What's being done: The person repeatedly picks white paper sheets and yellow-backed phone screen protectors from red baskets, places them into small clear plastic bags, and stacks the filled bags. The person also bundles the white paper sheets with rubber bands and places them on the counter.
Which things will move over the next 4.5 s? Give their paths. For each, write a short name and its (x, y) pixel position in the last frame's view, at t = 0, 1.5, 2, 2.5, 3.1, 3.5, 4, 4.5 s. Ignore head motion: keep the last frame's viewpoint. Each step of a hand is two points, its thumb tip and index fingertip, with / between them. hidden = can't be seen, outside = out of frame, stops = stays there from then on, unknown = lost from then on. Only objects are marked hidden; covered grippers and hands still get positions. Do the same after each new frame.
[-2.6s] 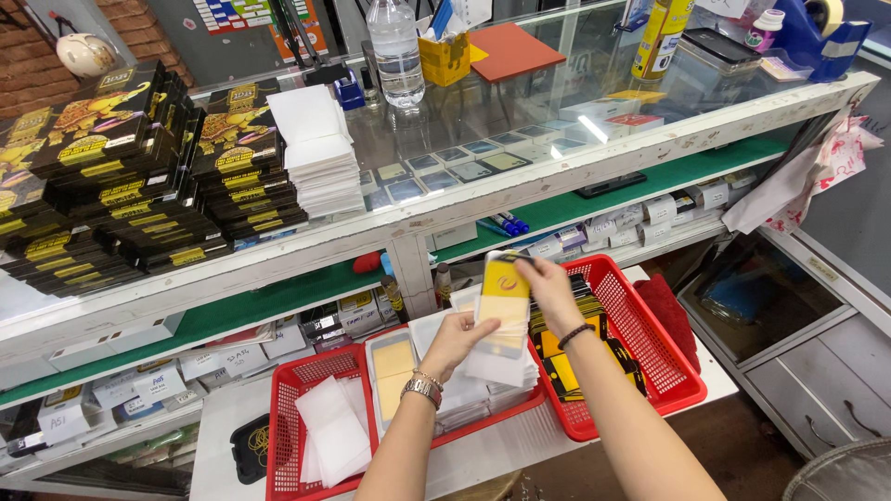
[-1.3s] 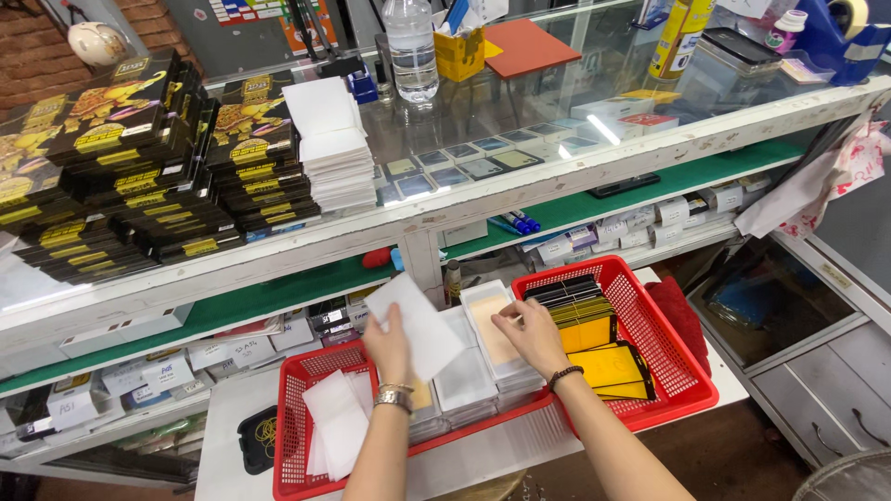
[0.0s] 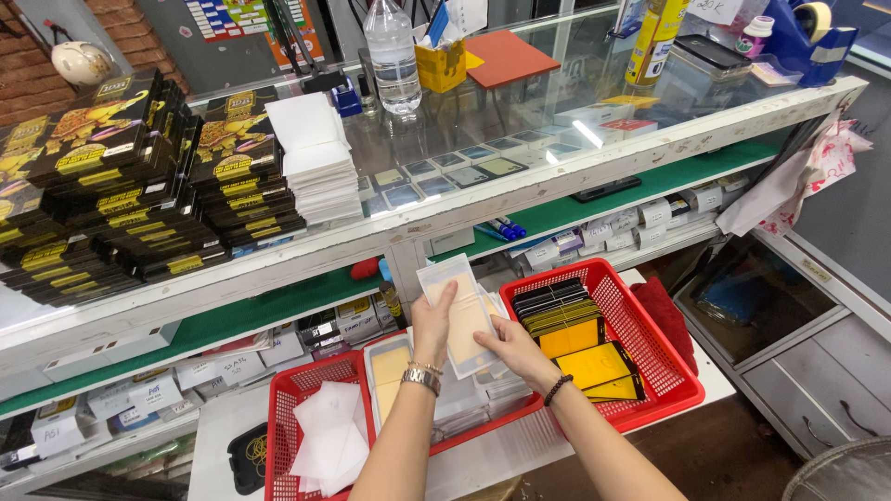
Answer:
yellow-backed screen protector: (459, 316) (591, 371) (591, 371) (591, 371) hidden hidden hidden hidden
white translucent sleeve: (458, 313) (346, 366) (331, 427) (331, 427) (331, 427) (331, 427) hidden hidden
yellow-backed screen protector: hidden (483, 334) (461, 315) (461, 302) (587, 354) (588, 368) stops
white translucent sleeve: hidden (483, 334) (459, 312) (468, 318) (479, 338) (478, 325) (338, 410) (330, 431)
left hand: (453, 282)/(457, 282) (342, 374)/(332, 371) (405, 313)/(404, 307) (469, 310)/(472, 312) (469, 318)/(469, 317) (459, 301)/(465, 310) (315, 384)/(311, 406) (410, 325)/(405, 321)
right hand: (476, 335)/(470, 332) (483, 338)/(514, 308) (478, 316)/(474, 310) (482, 319)/(483, 311) (618, 336)/(622, 326) (479, 320)/(478, 316) (482, 349)/(513, 314) (479, 355)/(499, 309)

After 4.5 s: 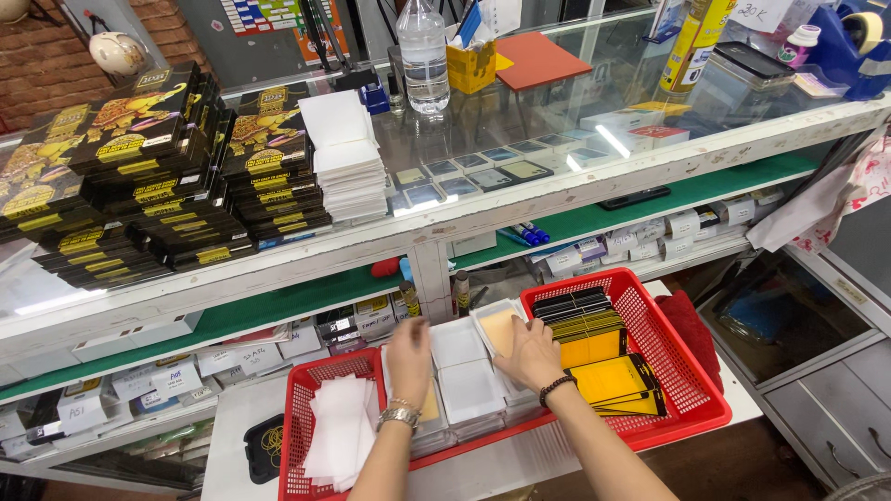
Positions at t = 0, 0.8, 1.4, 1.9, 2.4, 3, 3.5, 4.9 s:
yellow-backed screen protector: (504, 338) (506, 327) (492, 307) (609, 319) (607, 381) (607, 381) (607, 381) hidden
white translucent sleeve: (504, 338) (507, 325) (498, 324) (507, 376) (470, 350) (343, 431) stops
yellow-backed screen protector: hidden hidden hidden hidden (507, 340) (491, 332) (478, 307) (606, 387)
white translucent sleeve: hidden hidden hidden hidden (507, 340) (491, 332) (482, 324) (454, 344)
left hand: (428, 325)/(423, 321) (492, 307)/(484, 298) (494, 300)/(497, 299) (509, 343)/(508, 347) (456, 324)/(453, 328) (360, 374)/(313, 350) (476, 300)/(481, 299) (431, 318)/(432, 322)
right hand: (495, 359)/(517, 313) (516, 313)/(518, 303) (510, 333)/(501, 331) (646, 293)/(648, 295) (541, 311)/(547, 309) (492, 331)/(508, 310) (489, 344)/(484, 332) (470, 346)/(474, 358)

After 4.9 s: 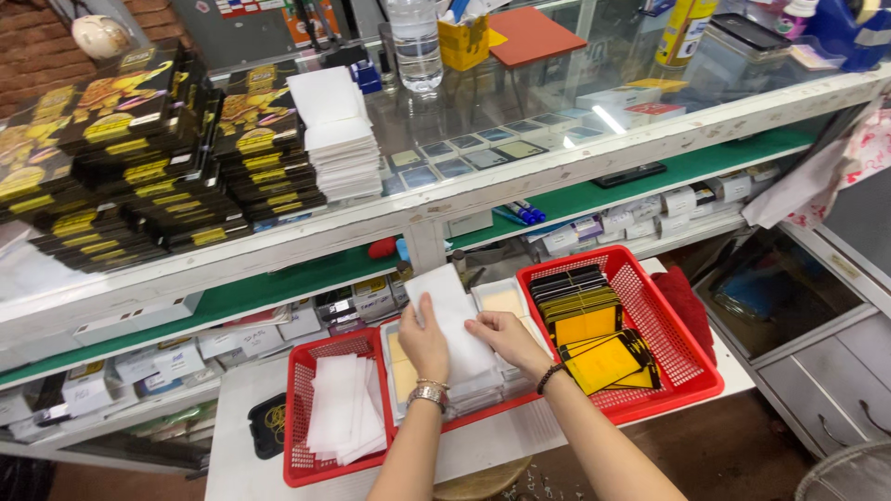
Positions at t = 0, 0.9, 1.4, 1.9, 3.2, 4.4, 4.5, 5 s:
white translucent sleeve: (450, 323) (347, 400) stops
stack of yellow-backed screen protectors: hidden hidden (598, 359) (599, 371) (597, 346) (591, 329) (595, 329) (598, 329)
left hand: (427, 297)/(428, 301) (466, 305)/(439, 274) (593, 396)/(575, 334) (577, 400)/(573, 346) (582, 355)/(586, 352) (591, 341)/(591, 333) (589, 340)/(589, 326) (613, 330)/(594, 310)
right hand: (466, 324)/(470, 336) (561, 300)/(566, 298) (606, 376)/(602, 326) (618, 391)/(605, 336) (616, 348)/(607, 338) (576, 341)/(594, 300) (578, 340)/(601, 292) (589, 307)/(586, 286)

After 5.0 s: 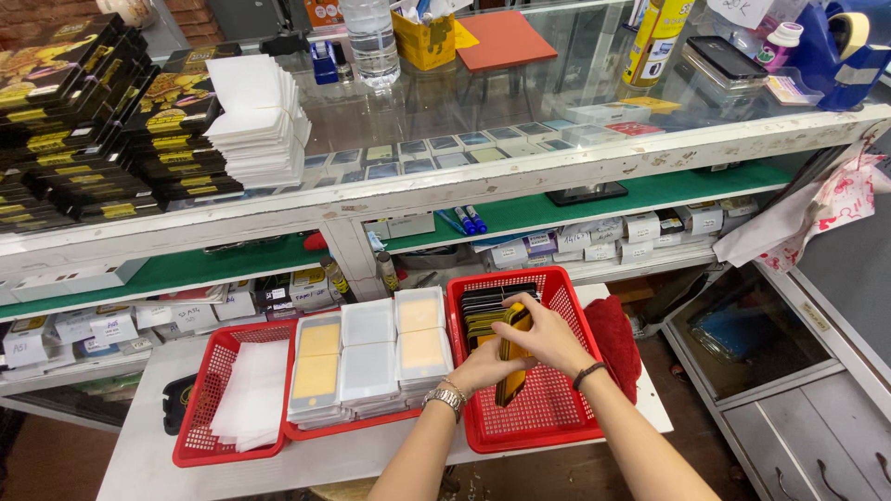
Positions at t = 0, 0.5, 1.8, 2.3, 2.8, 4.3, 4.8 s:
stack of yellow-backed screen protectors: (514, 352) (410, 333) (113, 392) (123, 406) (122, 401) (361, 346) (517, 339)
thin rubber band: hidden hidden hidden hidden (216, 421) (389, 344) hidden
left hand: (530, 355)/(520, 332) (406, 310)/(415, 302) (91, 378)/(119, 352) (101, 388)/(135, 367) (102, 384)/(140, 367) (368, 349)/(377, 309) (473, 353)/(439, 284)
right hand: (499, 329)/(508, 307) (466, 331)/(466, 318) (194, 410)/(184, 400) (186, 421)/(195, 415) (203, 393)/(212, 396) (392, 334)/(392, 343) (528, 325)/(516, 330)

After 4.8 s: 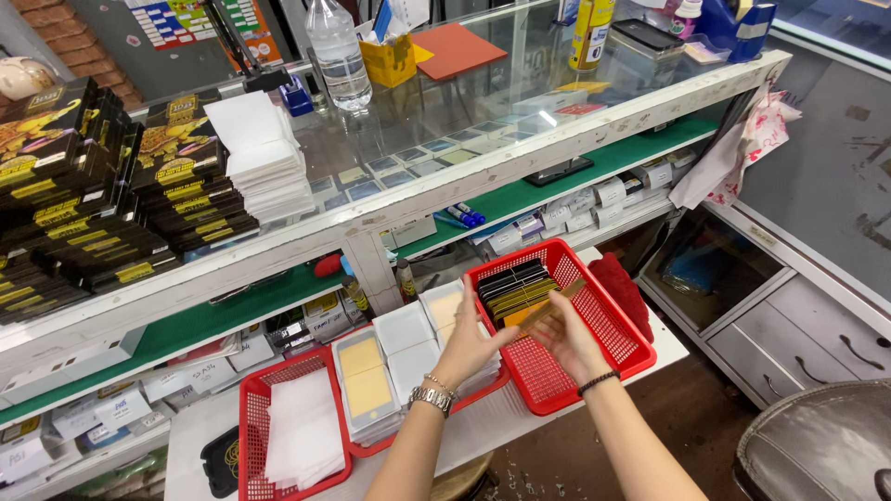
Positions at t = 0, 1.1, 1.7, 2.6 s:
screen protector in white sleeve: (448, 315) (448, 315) (446, 333) (423, 342)
left hand: (514, 331)/(463, 276) (422, 363)/(417, 350) (441, 383)/(436, 352) (428, 361)/(440, 352)
right hand: (553, 295)/(539, 305) (465, 311)/(484, 294) (457, 325)/(477, 299) (434, 350)/(438, 347)

